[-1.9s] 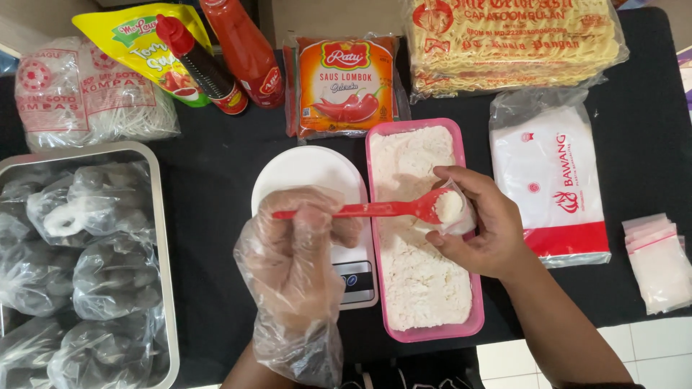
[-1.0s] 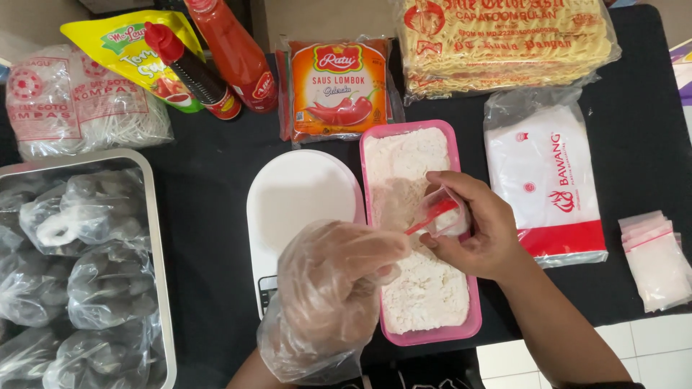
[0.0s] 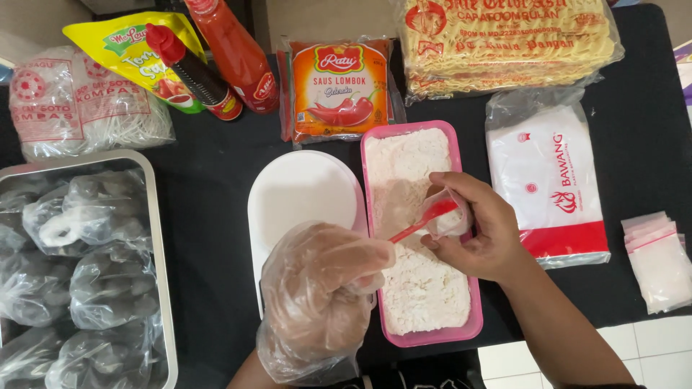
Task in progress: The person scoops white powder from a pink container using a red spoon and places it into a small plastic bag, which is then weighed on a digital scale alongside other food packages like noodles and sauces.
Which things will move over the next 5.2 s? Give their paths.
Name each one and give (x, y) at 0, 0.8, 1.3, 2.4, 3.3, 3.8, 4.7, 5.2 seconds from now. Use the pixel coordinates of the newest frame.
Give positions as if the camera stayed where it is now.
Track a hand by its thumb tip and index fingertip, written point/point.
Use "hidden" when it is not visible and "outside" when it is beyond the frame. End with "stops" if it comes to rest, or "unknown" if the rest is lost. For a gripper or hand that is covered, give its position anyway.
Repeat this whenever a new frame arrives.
red plastic spoon: (414, 228) (418, 230) (417, 227) (421, 231) (419, 233) (413, 234) (411, 248) (431, 256)
left hand: (357, 261)/(385, 253) (371, 253)/(394, 258) (372, 253)/(390, 247) (377, 249)/(393, 246) (372, 250)/(392, 247) (361, 256)/(382, 250) (346, 289)/(365, 278) (375, 296)/(390, 280)

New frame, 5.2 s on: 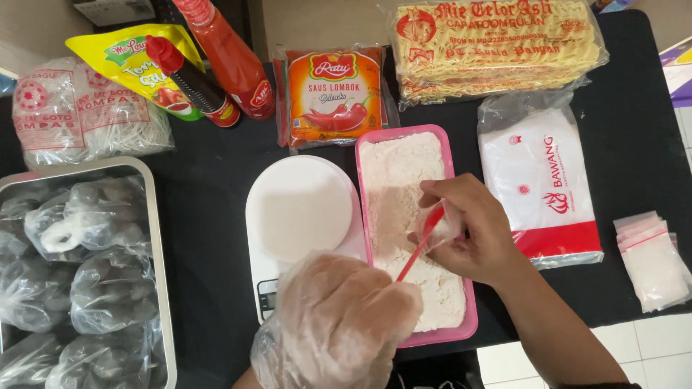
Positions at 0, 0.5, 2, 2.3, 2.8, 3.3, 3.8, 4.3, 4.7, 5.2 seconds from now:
red plastic spoon: (417, 251) (374, 241) (336, 231) (328, 224) (354, 221) (405, 240) (407, 247) (406, 248) (411, 253) (402, 250)
small clear zip bag with powder: (443, 224) (464, 220) (439, 227) (436, 227) (435, 228) (434, 230) (434, 233) (433, 240) stops
left hand: (364, 290)/(379, 275) (281, 309)/(304, 290) (257, 182)/(294, 205) (229, 188)/(270, 207) (267, 201)/(299, 213) (357, 249)/(377, 254) (347, 274)/(375, 264) (352, 251)/(380, 253) (371, 284)/(388, 268) (362, 270)/(380, 263)
right hand: (408, 231)/(423, 185) (445, 235)/(439, 191) (413, 244)/(415, 197) (410, 241)/(411, 196) (409, 247)/(415, 197) (404, 253)/(408, 200) (407, 255)/(411, 208) (404, 261)/(410, 212) stops

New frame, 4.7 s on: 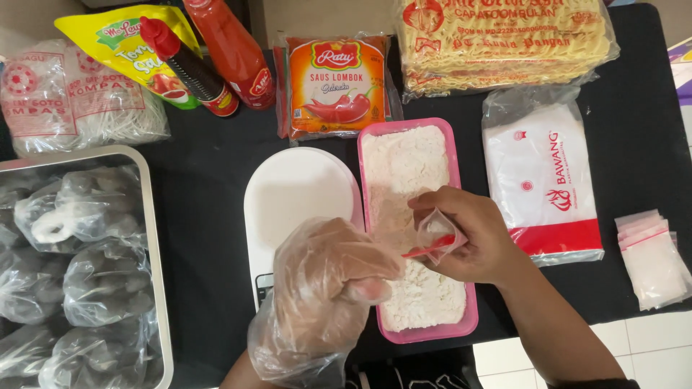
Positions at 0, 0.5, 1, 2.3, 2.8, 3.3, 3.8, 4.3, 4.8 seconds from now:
red plastic spoon: (419, 252) (411, 249) (409, 253) (387, 235) (421, 257) (421, 242) (410, 239) (404, 241) (396, 251)
small clear zip bag with powder: (439, 237) (443, 236) (439, 236) (429, 211) (445, 228) (436, 222) (433, 226) stops
left hand: (379, 284)/(394, 267) (369, 269)/(387, 261) (373, 272)/(388, 272) (328, 269)/(350, 257) (404, 289)/(412, 275) (400, 274)/(407, 254) (388, 260)/(392, 244) (359, 263)/(375, 249) (364, 270)/(375, 268)
right hand: (412, 254)/(416, 208) (409, 255)/(415, 211) (414, 255)/(413, 210) (394, 236)/(409, 178) (403, 252)/(423, 196) (406, 246)/(414, 193) (399, 250)/(411, 194) (403, 243)/(408, 196) (402, 247)/(407, 198)

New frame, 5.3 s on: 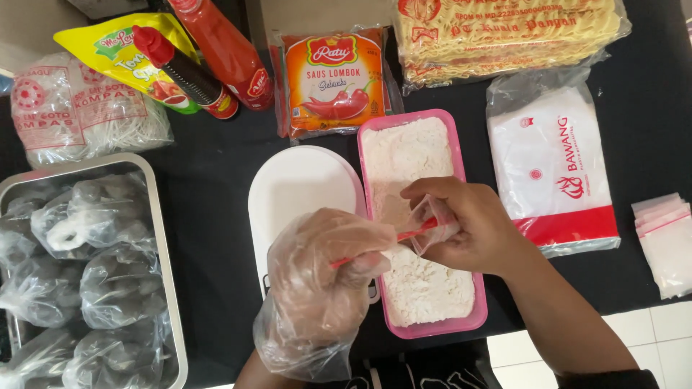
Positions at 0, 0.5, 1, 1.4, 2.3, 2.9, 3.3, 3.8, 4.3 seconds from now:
red plastic spoon: (401, 236) (374, 245) (377, 244) (385, 252) (418, 251) (405, 250) (375, 235) (362, 215) (355, 212)
small clear zip bag with powder: (434, 223) (436, 234) (433, 241) (434, 241) (435, 232) (438, 228) (439, 226) (456, 208) (447, 207)
left hand: (381, 254)/(387, 235) (327, 254)/(355, 238) (334, 240)/(359, 238) (342, 253)/(369, 250) (387, 267)/(399, 249) (373, 267)/(387, 250) (336, 247)/(348, 232) (340, 178)/(352, 198) (326, 166)/(341, 191)
right hand: (406, 246)/(409, 195) (404, 260)/(407, 207) (398, 260)/(403, 213) (400, 263)/(400, 215) (408, 256)/(408, 203) (406, 253)/(409, 199) (409, 248)/(412, 196) (423, 232)/(430, 178) (432, 240)/(425, 177)

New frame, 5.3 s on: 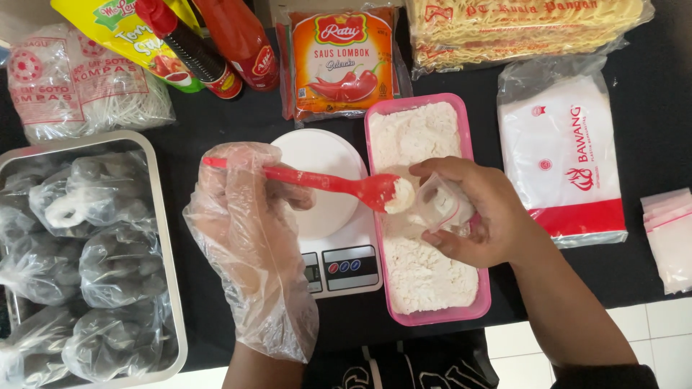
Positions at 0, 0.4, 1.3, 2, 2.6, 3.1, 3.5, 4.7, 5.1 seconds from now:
red plastic spoon: (316, 180) (373, 189) (319, 180) (380, 214) (330, 190) (373, 192) (355, 189) (379, 206) (324, 176)
small clear zip bag with powder: (444, 205) (474, 181) (448, 196) (439, 202) (451, 192) (455, 187) (452, 189) (444, 201) (474, 184)
left hand: (246, 153)/(274, 161) (350, 182)/(366, 181) (250, 149)/(280, 159) (346, 226)/(363, 217) (253, 191)/(275, 184) (347, 163)/(359, 180) (309, 146)/(330, 161) (333, 221)/(355, 209) (248, 160)/(275, 160)
right hand: (424, 236)/(419, 172) (456, 208)/(454, 147) (422, 225)/(425, 170) (412, 233)/(418, 172) (427, 218)/(434, 161) (433, 211)/(442, 154) (430, 216)/(439, 157) (421, 228)/(421, 172) (456, 213)/(452, 151)

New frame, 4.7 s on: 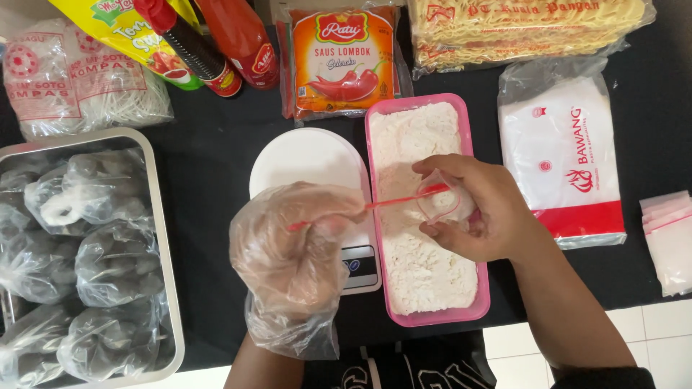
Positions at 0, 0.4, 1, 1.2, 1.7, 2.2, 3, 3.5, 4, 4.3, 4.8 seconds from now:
red plastic spoon: (381, 204) (324, 174) (377, 195) (364, 189) (319, 192) (381, 202) (355, 196) (365, 200) (323, 184) (334, 181) (394, 205)
small clear zip bag with powder: (444, 200) (475, 183) (482, 186) (477, 187) (444, 201) (443, 203) (454, 189) (453, 191) (447, 195) stops
left hand: (334, 220)/(356, 207) (248, 157)/(275, 158) (357, 169)/(365, 175) (332, 150)/(344, 169) (259, 150)/(279, 162) (347, 204)/(366, 199) (324, 167)/(340, 183) (338, 167)/(350, 182) (267, 152)/(287, 161) (261, 157)/(290, 166) (348, 224)/(373, 224)
right hand: (422, 227)/(421, 171) (457, 213)/(454, 150) (463, 215)/(461, 155) (457, 215)/(455, 157) (427, 227)/(421, 175) (419, 228)/(416, 175) (439, 210)/(438, 158) (438, 212)/(437, 160) (428, 219)/(429, 165) (422, 225)/(418, 174) (427, 221)/(427, 167)

